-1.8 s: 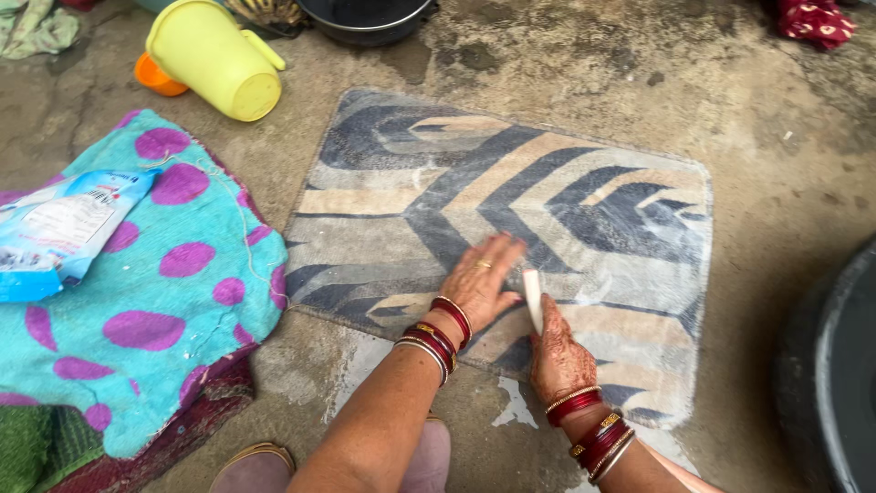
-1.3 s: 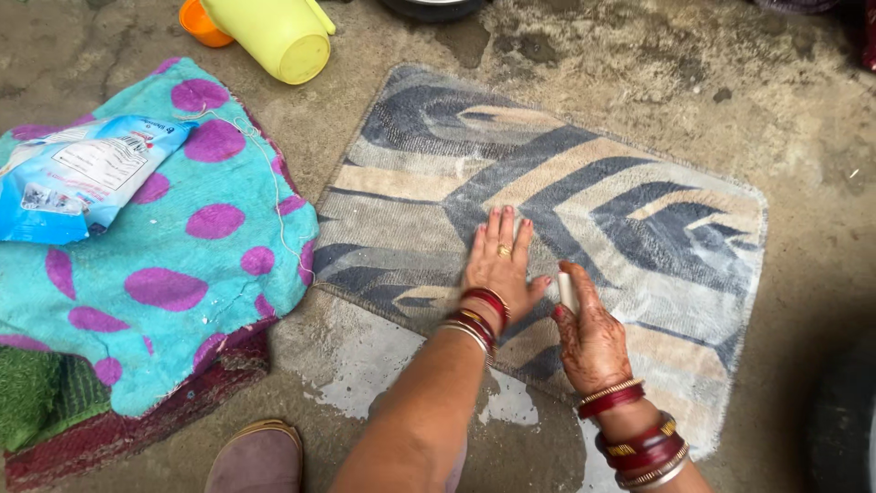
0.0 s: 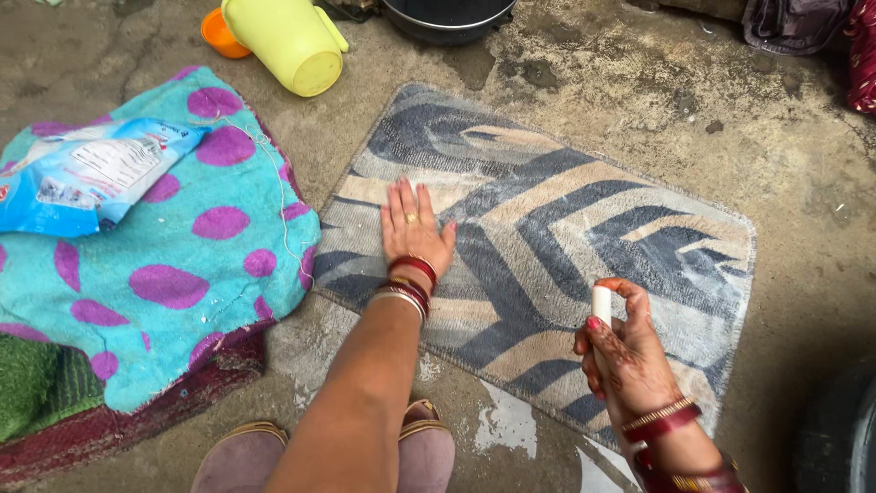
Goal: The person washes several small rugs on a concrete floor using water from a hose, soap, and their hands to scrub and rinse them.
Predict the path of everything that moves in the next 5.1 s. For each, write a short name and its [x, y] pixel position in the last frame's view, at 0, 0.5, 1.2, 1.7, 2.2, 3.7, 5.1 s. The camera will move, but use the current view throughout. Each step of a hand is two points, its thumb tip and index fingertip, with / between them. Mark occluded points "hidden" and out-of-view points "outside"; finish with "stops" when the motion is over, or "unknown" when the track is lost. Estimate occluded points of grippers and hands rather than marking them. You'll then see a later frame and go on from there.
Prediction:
white water hose: [601, 308] [584, 436] [631, 391] [576, 355] [581, 410] stops
left hand: [458, 219]/[422, 169] [596, 366]/[620, 338] [620, 349]/[629, 319] [480, 225]/[456, 178] [543, 339]/[556, 291] [648, 344]/[685, 315] [754, 271]/[738, 208]
right hand: [592, 317]/[601, 289] [575, 404]/[584, 372] [635, 275]/[653, 251] [580, 298]/[587, 285] [602, 352]/[624, 314] [636, 360]/[700, 343] [629, 368]/[693, 340]

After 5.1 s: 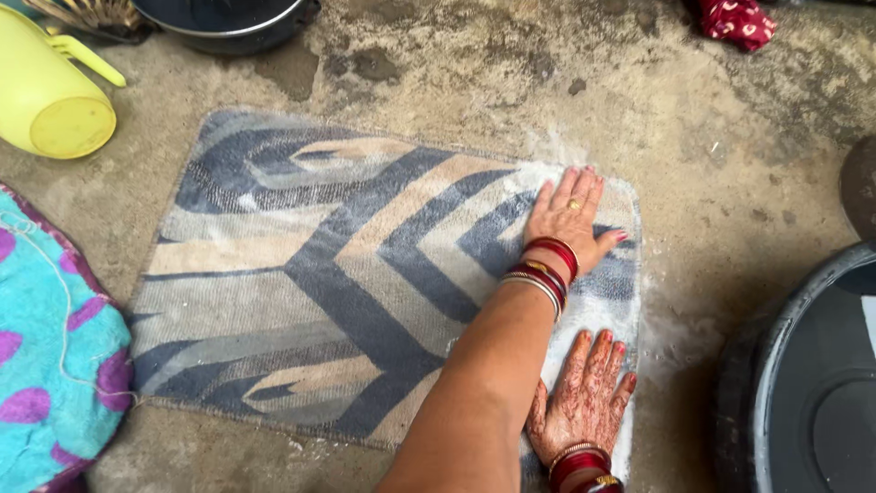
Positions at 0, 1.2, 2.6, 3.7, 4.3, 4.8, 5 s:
left hand: [633, 250]/[606, 186] [382, 193]/[352, 148] [319, 345]/[302, 292] [314, 349]/[299, 295] [326, 349]/[301, 292] stops
right hand: [538, 382]/[592, 337] [530, 377]/[587, 338] [397, 354]/[429, 300] [402, 420]/[387, 359] [339, 260]/[335, 217] [394, 315]/[395, 266] [481, 320]/[510, 279]

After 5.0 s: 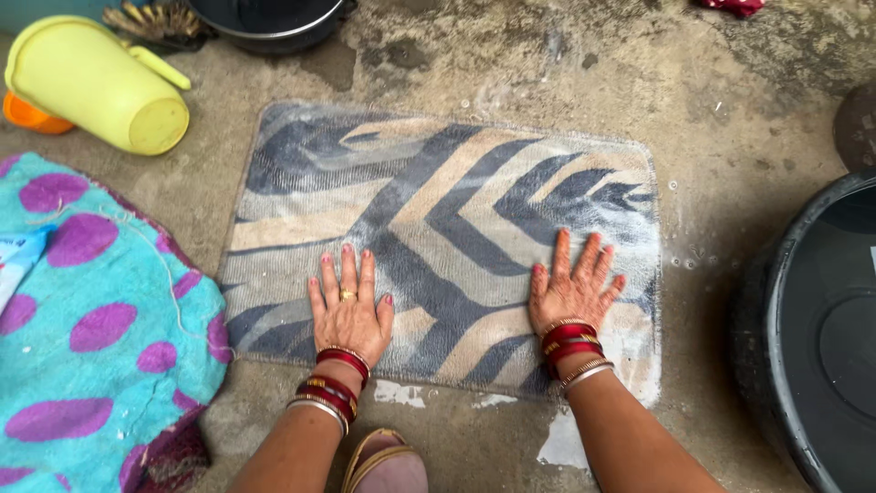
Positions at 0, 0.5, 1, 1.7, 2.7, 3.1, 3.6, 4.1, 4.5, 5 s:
white water hose: [596, 412] [596, 412] [596, 412] [596, 412] [596, 412] [596, 412] [596, 412] [578, 393] [564, 380] [334, 242]
left hand: [386, 296]/[362, 246] [398, 159]/[365, 111] [496, 153]/[466, 108] [472, 166]/[438, 118] [354, 288]/[325, 238] [350, 288]/[322, 241] stops
right hand: [523, 263]/[547, 224] [536, 258]/[567, 220] [538, 259]/[568, 222] [536, 260]/[568, 224] [540, 258]/[569, 221] [440, 313]/[446, 265] [533, 336]/[577, 303] [572, 413]/[597, 377] [579, 378]/[592, 355] [392, 233]/[392, 220]

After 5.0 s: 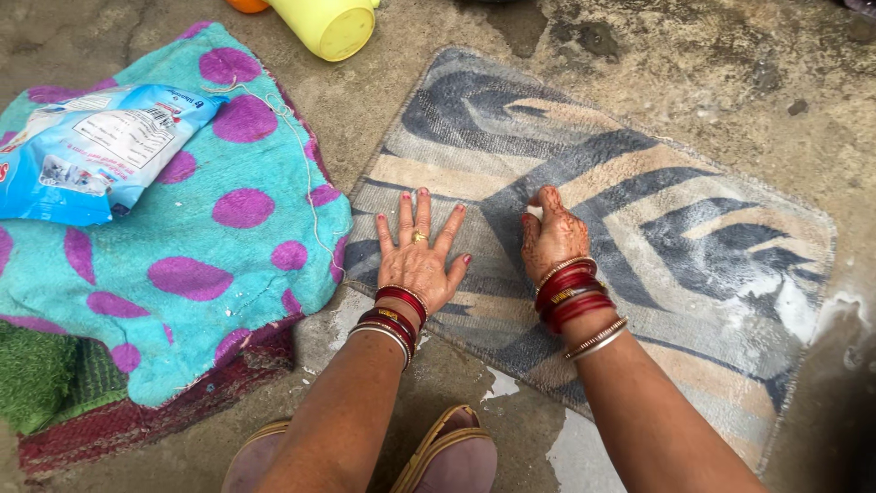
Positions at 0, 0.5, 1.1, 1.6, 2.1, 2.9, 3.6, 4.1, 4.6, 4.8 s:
white water hose: [535, 214] [564, 374] stops
left hand: [467, 257]/[460, 204] [464, 260]/[463, 210] [469, 266]/[468, 213] [467, 262]/[469, 212] [599, 249]/[616, 205] [515, 111]/[486, 64] [493, 106]/[464, 59] [536, 250]/[517, 196] [670, 417]/[691, 363] [630, 410]/[647, 341]
right hand: [531, 220]/[535, 207] [521, 256]/[540, 201] [504, 232]/[515, 181] [560, 288]/[580, 235] [605, 298]/[653, 266] [605, 311]/[655, 276] [608, 311]/[656, 275] [605, 297]/[652, 262] [668, 389]/[708, 354] [656, 391]/[705, 356]

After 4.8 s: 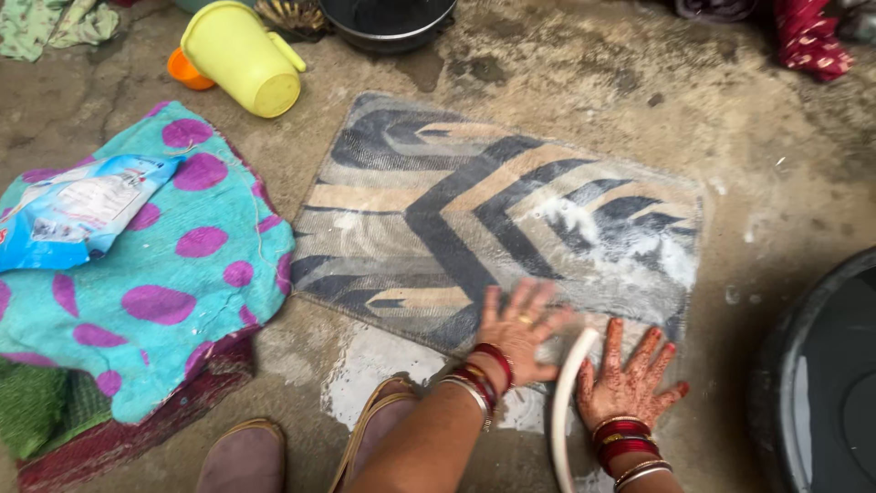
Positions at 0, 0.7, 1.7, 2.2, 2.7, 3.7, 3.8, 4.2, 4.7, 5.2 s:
white water hose: [560, 407] [560, 407] [560, 407] [541, 357] [581, 377] [671, 422] stops
left hand: [558, 373]/[565, 313] [479, 352]/[502, 297] [516, 333]/[516, 299] [538, 324]/[537, 280] [535, 322]/[536, 279] [618, 331]/[641, 294] [623, 328]/[650, 295] [640, 294]/[663, 265] [677, 240]/[673, 193] [687, 267]/[686, 213]
right hand: [586, 359]/[620, 321] [559, 376]/[621, 346] [540, 378]/[614, 346] [527, 366]/[563, 346] [628, 399]/[688, 378] [576, 340]/[639, 316] [575, 341]/[639, 319] [575, 340]/[645, 322] [581, 342]/[644, 315] [580, 346]/[642, 313]

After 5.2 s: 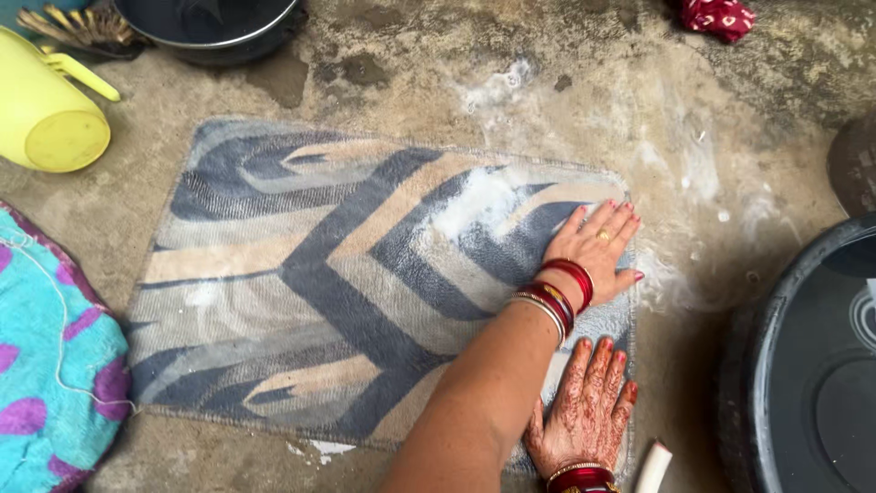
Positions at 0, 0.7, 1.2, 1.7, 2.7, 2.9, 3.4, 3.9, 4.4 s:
left hand: [633, 265]/[623, 200] [463, 190]/[418, 137] [464, 212]/[427, 160] [556, 283]/[534, 221] [266, 278]/[232, 237] [246, 272]/[199, 243] [532, 353]/[527, 291] [315, 294]/[287, 245] [310, 291]/[296, 246]
right hand: [529, 387]/[592, 338] [528, 384]/[592, 341] [533, 383]/[594, 341] [533, 386]/[595, 341] [537, 384]/[595, 341] [535, 385]/[592, 342] [535, 385]/[589, 341] [485, 375]/[550, 336] [452, 231]/[481, 189]

